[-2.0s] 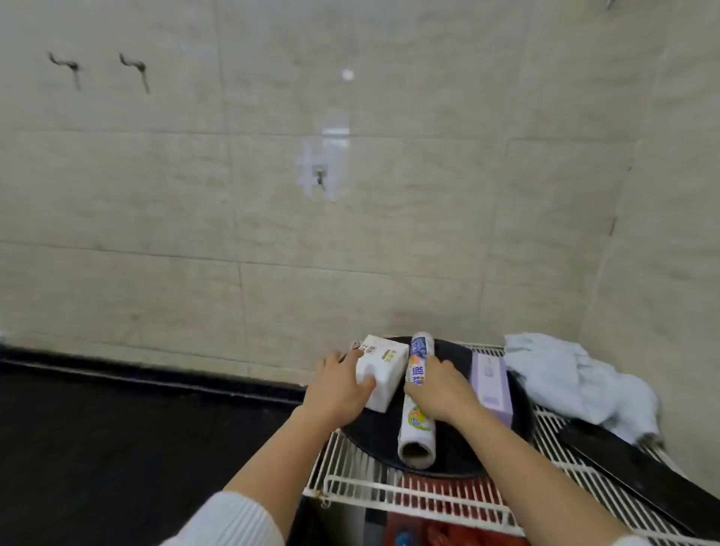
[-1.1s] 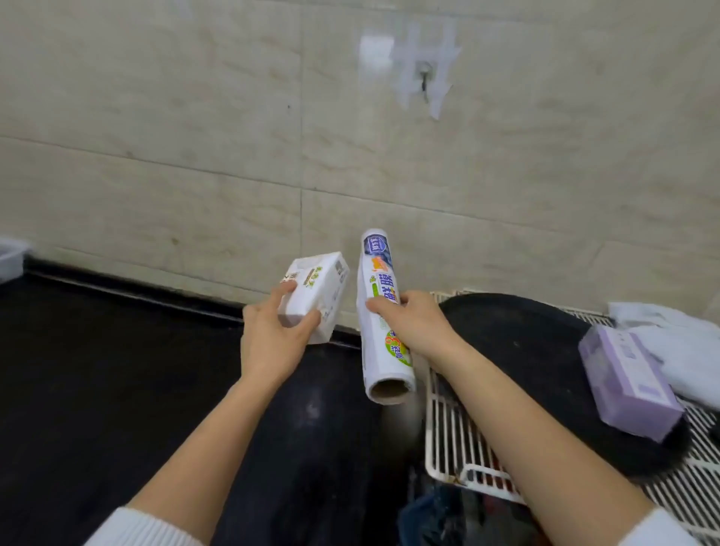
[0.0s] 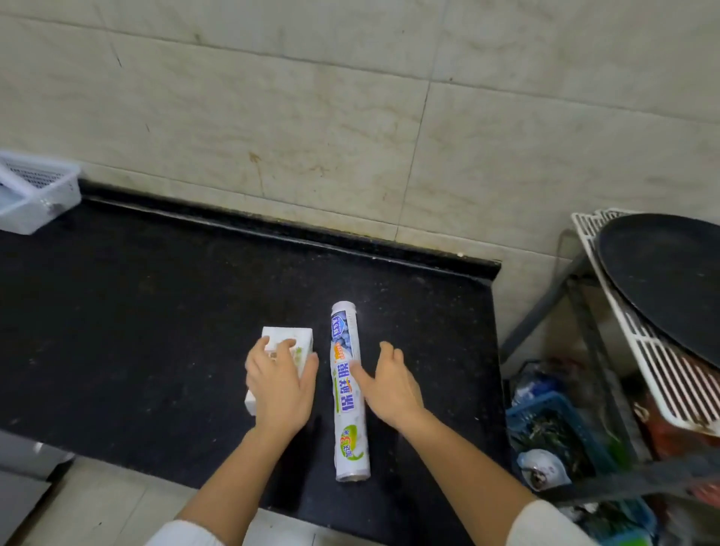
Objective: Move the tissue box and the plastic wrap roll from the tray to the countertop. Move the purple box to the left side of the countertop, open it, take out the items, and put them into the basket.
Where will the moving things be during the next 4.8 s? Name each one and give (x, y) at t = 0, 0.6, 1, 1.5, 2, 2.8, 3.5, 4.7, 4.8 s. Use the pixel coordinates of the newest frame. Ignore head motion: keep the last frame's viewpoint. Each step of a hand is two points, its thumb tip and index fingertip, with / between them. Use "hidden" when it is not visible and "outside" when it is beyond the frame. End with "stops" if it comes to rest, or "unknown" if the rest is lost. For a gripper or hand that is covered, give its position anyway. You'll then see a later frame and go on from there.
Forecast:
white rectangular tissue pack: (281, 362) (283, 363) (283, 363) (283, 363) (283, 363) (283, 363) (267, 359) outside outside
thick plastic wrap roll: (348, 391) (348, 391) (348, 391) (348, 391) (348, 391) (348, 391) (325, 378) outside outside
purple cardboard box: outside outside outside outside (442, 310) (400, 390) (413, 393) stops
left hand: (309, 355)/(291, 343) (654, 258)/(627, 242) (686, 309)/(642, 283) (637, 279)/(621, 257) (320, 339)/(316, 313) (238, 427)/(229, 406) (281, 377)/(241, 337) outside outside
right hand: (351, 359)/(381, 343) (712, 250)/outside outside outside (438, 316)/(451, 287) (377, 379)/(393, 353) (312, 372)/(336, 365) outside outside

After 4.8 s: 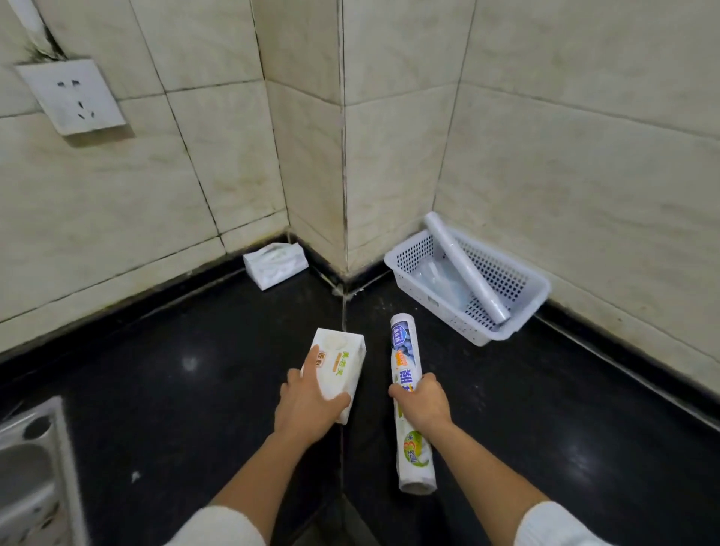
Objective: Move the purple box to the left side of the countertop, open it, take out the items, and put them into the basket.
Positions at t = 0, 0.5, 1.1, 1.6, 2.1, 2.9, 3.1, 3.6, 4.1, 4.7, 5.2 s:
white rectangular tissue pack: (335, 370) (305, 290) (296, 283) stops
thick plastic wrap roll: (411, 403) (375, 352) stops
purple cardboard box: hidden hidden hidden hidden hidden hidden outside outside (489, 528) (435, 356) (414, 325)
left hand: (346, 394)/(313, 343) (306, 310)/(292, 268) (333, 316)/(325, 282) outside/(612, 506) outside outside outside outside (418, 510)/(411, 489) (434, 353)/(435, 333) (413, 344)/(405, 306)
right hand: (389, 387)/(413, 384) (359, 342)/(386, 340) (378, 346)/(405, 349) outside outside unknown

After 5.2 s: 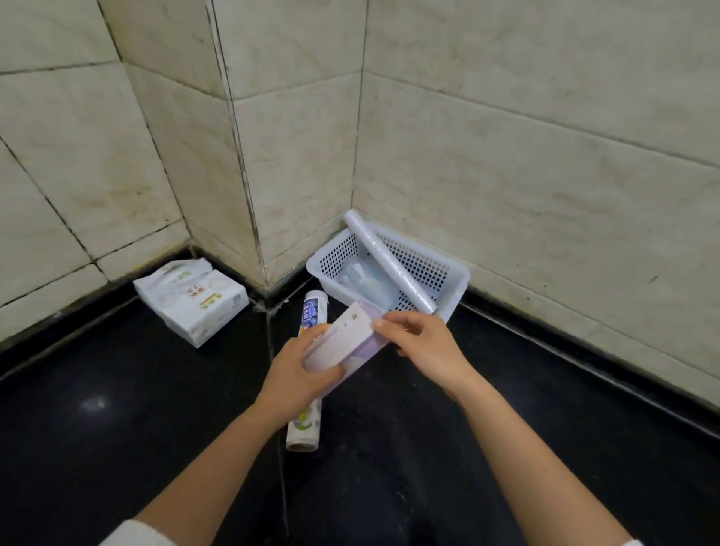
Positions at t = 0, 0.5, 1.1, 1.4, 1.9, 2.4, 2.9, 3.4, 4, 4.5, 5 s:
purple cardboard box: (345, 343) (347, 342) (351, 342) (346, 343) (349, 350) (346, 350) (331, 343) (402, 374) (442, 410) stops
bundle of blue-striped zip bags: hidden hidden (390, 336) (383, 334) (388, 335) (392, 336) (418, 320) (486, 316) (436, 300) (395, 296) (388, 308)
left hand: (347, 365)/(333, 324) (342, 371)/(332, 325) (346, 370)/(339, 321) (345, 372)/(335, 326) (340, 382)/(339, 330) (343, 376)/(340, 326) (331, 372)/(323, 325) (385, 395)/(389, 345) (422, 397)/(429, 357) (367, 295)/(367, 273) (368, 296)/(370, 288)
right hand: (375, 320)/(378, 317) (407, 318)/(406, 304) (402, 335)/(393, 319) (397, 339)/(387, 324) (378, 356)/(380, 326) (375, 350)/(379, 346) (453, 301)/(458, 304) (514, 317)/(514, 314) (468, 295)/(471, 299) (417, 289)/(427, 279) (411, 308)/(407, 296)

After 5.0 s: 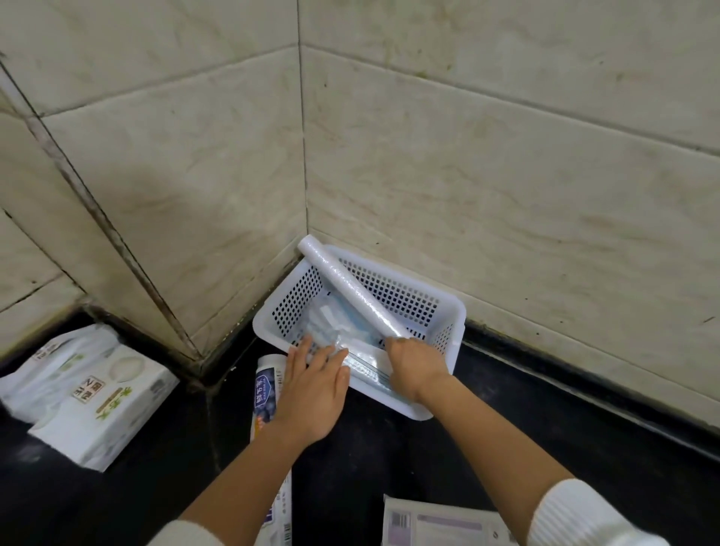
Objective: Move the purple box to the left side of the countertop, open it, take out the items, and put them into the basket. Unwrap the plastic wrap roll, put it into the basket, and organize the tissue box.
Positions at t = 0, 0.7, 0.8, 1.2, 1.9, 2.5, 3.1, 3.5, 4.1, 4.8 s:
thick plastic wrap roll: (271, 450) (283, 461) (286, 456) (312, 448) (328, 446) (335, 446) (380, 309) (347, 298) (347, 297) (375, 314)
printed paper wrapper of the roll: hidden hidden hidden hidden (295, 496) (285, 510) (284, 444) stops
left hand: (342, 364)/(343, 343) (228, 506)/(234, 481) (243, 537)/(251, 505) outside/(273, 510) outside/(295, 529) outside (280, 370)/(259, 337) (329, 354)/(294, 316) (284, 353)/(261, 315) (2, 481)/outside
right hand: (399, 366)/(391, 347) (287, 473)/(285, 462) (267, 496)/(274, 459) (296, 489)/(307, 455) (336, 476)/(342, 469) (296, 492)/(337, 480) (371, 338)/(399, 336) (359, 334)/(376, 318) (335, 331)/(355, 300) (114, 452)/(132, 388)

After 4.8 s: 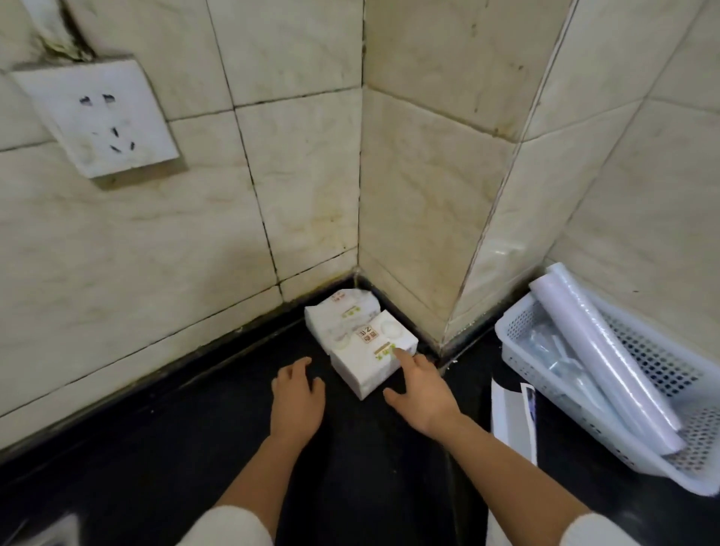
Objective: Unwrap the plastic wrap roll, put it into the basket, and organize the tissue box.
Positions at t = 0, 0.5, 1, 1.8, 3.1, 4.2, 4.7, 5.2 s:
white rectangular tissue pack: (375, 352) (372, 352) (350, 320) stops
thick plastic wrap roll: (604, 362) (604, 362) (604, 362) (604, 362) (632, 324) (619, 332) stops
bundle of blue-striped zip bags: (614, 412) (614, 412) (614, 412) (614, 412) (614, 412) (614, 412) (585, 405) (587, 404)
crumpled opened tissue pack: (341, 315) (342, 313) (329, 282) (337, 284) stops
thin clear plastic wrap roll: (616, 343) (616, 343) (616, 343) (616, 343) (616, 343) (582, 320) (591, 339) (591, 339)
loose clear zip bags: (554, 355) (554, 355) (554, 355) (554, 355) (554, 355) (554, 355) (558, 373) (561, 376)
left hand: (316, 375)/(306, 355) (328, 325)/(325, 322) (313, 298)/(313, 291) (362, 338)/(350, 311) (581, 327)/(578, 292) (571, 336)/(576, 328) (557, 369)/(571, 344) (549, 379)/(562, 350)
right hand: (384, 388)/(397, 345) (378, 376)/(388, 341) (351, 329)/(365, 313) (409, 349)/(420, 339) (638, 336)/(654, 325) (613, 372)/(614, 352) (591, 418)/(603, 408) (602, 429)/(598, 417)

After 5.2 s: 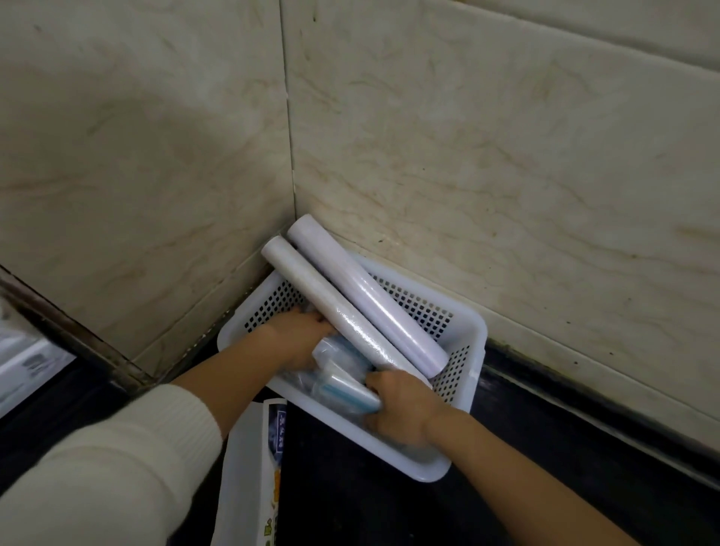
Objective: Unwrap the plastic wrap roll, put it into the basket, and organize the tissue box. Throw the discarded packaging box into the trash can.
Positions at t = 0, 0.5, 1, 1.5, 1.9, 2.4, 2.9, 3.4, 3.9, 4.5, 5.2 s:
bundle of blue-striped zip bags: (351, 391) (393, 342) (383, 320) (325, 365) (319, 371) (325, 384) (324, 385) (324, 385) hidden hidden hidden
printed paper wrapper of the roll: (252, 473) (252, 473) (252, 473) (252, 473) (252, 473) (252, 473) (257, 504) outside hidden hidden hidden
loose clear zip bags: (338, 355) (345, 384) (363, 392) hidden hidden hidden hidden hidden hidden hidden hidden
left hand: (323, 366)/(339, 322) (321, 375)/(331, 349) (328, 370)/(327, 336) (285, 344)/(302, 339) (285, 345)/(299, 335) (265, 379)/(267, 343) outside outside unknown
right hand: (364, 417)/(366, 399) (393, 363)/(396, 335) (366, 332)/(373, 306) (295, 379)/(313, 360) (313, 361)/(316, 355) (344, 384)/(346, 350) outside outside unknown

